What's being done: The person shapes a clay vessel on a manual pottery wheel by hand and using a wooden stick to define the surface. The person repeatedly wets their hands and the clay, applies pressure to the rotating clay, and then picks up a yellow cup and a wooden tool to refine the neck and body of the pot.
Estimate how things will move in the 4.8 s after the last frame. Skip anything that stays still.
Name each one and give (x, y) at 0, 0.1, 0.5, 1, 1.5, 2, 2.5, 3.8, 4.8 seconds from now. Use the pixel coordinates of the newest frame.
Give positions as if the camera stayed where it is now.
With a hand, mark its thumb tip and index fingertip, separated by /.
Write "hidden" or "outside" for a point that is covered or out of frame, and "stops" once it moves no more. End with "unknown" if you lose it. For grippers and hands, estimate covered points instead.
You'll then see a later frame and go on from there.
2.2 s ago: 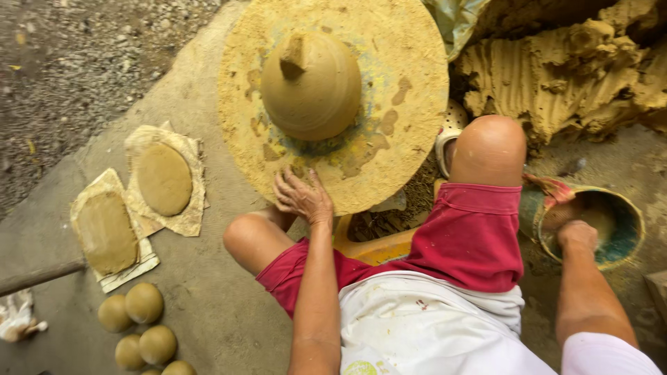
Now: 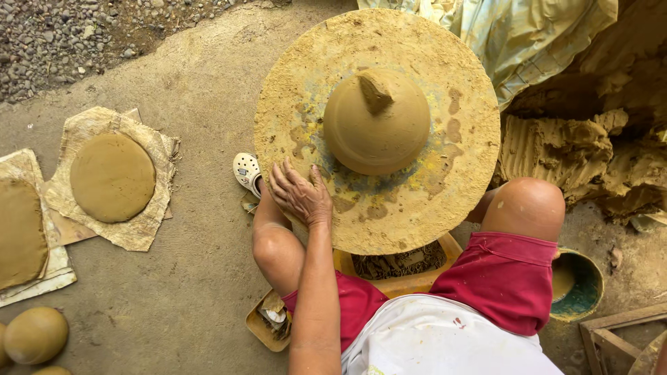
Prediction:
round clay-covered pottery wheel: (377, 132) (373, 130) (353, 129) (340, 128) (332, 124) (339, 124) (360, 142) (359, 131) (363, 132)
domed clay vessel with a knob: (376, 121) (376, 121) (353, 117) (352, 118) (343, 112) (344, 113) (353, 135) (351, 123) (358, 126)
left hand: (314, 164)/(282, 158) (315, 165)/(282, 159) (319, 170)/(284, 160) (281, 163)/(245, 163) (286, 165)/(249, 163) (286, 164)/(250, 162) (272, 156)/(238, 153) (274, 153)/(240, 151) (277, 154)/(243, 151)

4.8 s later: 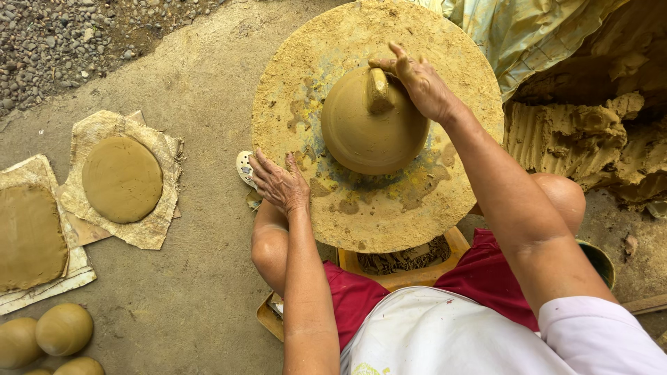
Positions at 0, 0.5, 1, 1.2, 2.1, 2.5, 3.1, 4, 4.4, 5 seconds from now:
round clay-covered pottery wheel: (378, 126) (379, 128) (380, 132) (380, 132) (384, 142) (383, 132) (381, 129) stops
domed clay vessel with a knob: (375, 121) (375, 123) (378, 126) (378, 128) (382, 142) (377, 128) (376, 124) stops
left hand: (290, 152)/(256, 150) (288, 152)/(254, 149) (290, 153)/(256, 149) (290, 154)/(256, 150) (283, 136)/(256, 121) (283, 131)/(256, 120) (287, 149)/(258, 143) (290, 154)/(258, 151) stops
right hand: (406, 66)/(374, 63) (404, 90)/(375, 81) (395, 79)/(377, 87) (394, 111)/(383, 103) (410, 108)/(397, 98) (394, 127)/(399, 86) (376, 110)/(380, 83) (377, 108)/(374, 81) (375, 104)/(374, 83) (385, 109)/(378, 71)

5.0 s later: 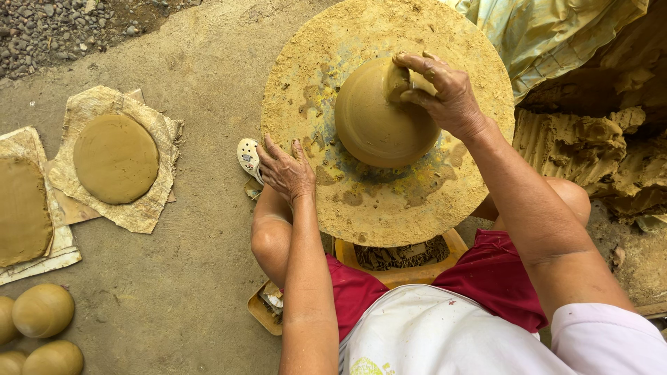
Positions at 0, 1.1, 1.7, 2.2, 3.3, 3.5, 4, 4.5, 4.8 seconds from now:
round clay-covered pottery wheel: (388, 121) (385, 115) (386, 118) (389, 123) (383, 115) (385, 116) (373, 112) stops
domed clay vessel with a knob: (388, 112) (386, 107) (382, 109) (385, 114) (374, 110) (379, 108) (369, 103) (370, 105) (372, 108)
left hand: (295, 142)/(264, 135) (310, 148)/(276, 141) (364, 180)/(327, 166) (319, 158)/(282, 147) (329, 177)/(296, 167) (329, 177)/(296, 170) (332, 183)/(300, 176) stops
right hand: (398, 101)/(396, 62) (393, 114)/(409, 97) (390, 68)/(390, 58) (367, 122)/(399, 80) (345, 137)/(352, 86) (333, 149)/(337, 103) (339, 114)/(348, 109) (340, 103)/(351, 108) (355, 94)/(364, 99)

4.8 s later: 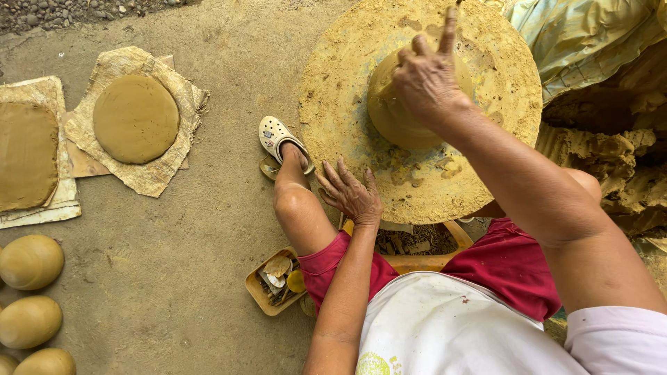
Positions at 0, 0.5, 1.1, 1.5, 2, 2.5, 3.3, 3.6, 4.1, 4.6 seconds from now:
domed clay vessel with a knob: (420, 97) (421, 96) (420, 92) (417, 93) (418, 90) (420, 90) (425, 88) stops
left hand: (369, 168)/(338, 158) (369, 168)/(339, 158) (367, 166)/(337, 157) (367, 167)/(336, 157) (336, 139)/(306, 126) (331, 152)/(295, 148) (323, 153)/(303, 159) (318, 152)/(303, 158) (315, 150)/(294, 151) (307, 145)/(289, 152)
right hand: (406, 81)/(414, 87) (402, 82)/(400, 87) (367, 143)/(374, 97) (426, 89)/(434, 61) (430, 110)/(437, 52) (440, 106)/(447, 87) (429, 70)/(435, 43) (439, 54)/(441, 40) (444, 92)/(453, 70) (451, 97)/(456, 76)

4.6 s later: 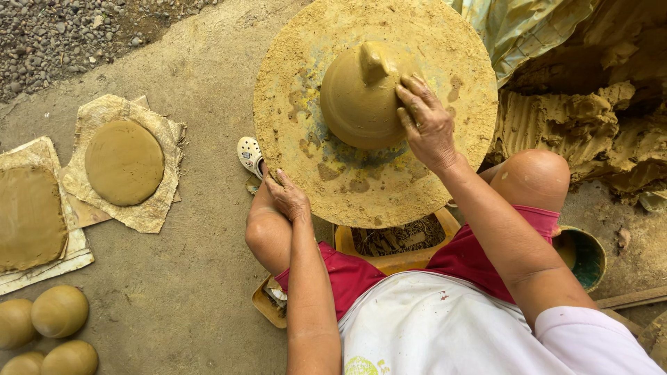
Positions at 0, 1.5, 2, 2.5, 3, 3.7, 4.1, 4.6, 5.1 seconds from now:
left hand: (278, 169)/(265, 177) (280, 169)/(268, 175) (280, 170)/(273, 175) (274, 168)/(271, 176) (274, 168)/(265, 170) (274, 167)/(270, 166) (296, 168)/(288, 167) (212, 252)/(190, 254) (213, 280)/(194, 279)
right hand: (400, 104)/(400, 82) (387, 80)/(373, 60) (389, 35)/(367, 60) (425, 62)/(400, 61) (398, 100)/(401, 73) (432, 77)/(429, 77) outside/(661, 130) (576, 266)/(597, 256) (528, 299)/(530, 290)

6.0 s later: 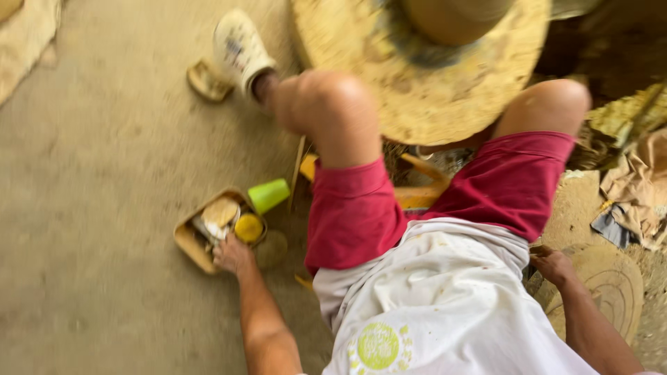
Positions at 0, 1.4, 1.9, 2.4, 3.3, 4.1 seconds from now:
round clay-covered pottery wheel: (422, 44) (422, 44) (422, 44) (440, 34) (422, 36) (423, 38)
thin wooden stick: hidden (576, 220) (559, 219) (654, 98) outside outside
left hand: (233, 233)/(229, 229) (485, 183)/(480, 128) (473, 196)/(461, 143) (432, 149)/(405, 91) (417, 138)/(368, 88) (420, 137)/(371, 87)
right hand: (511, 247)/(515, 239) (596, 219)/(587, 220) (563, 236)/(560, 237) (664, 133)/(664, 123) outside outside

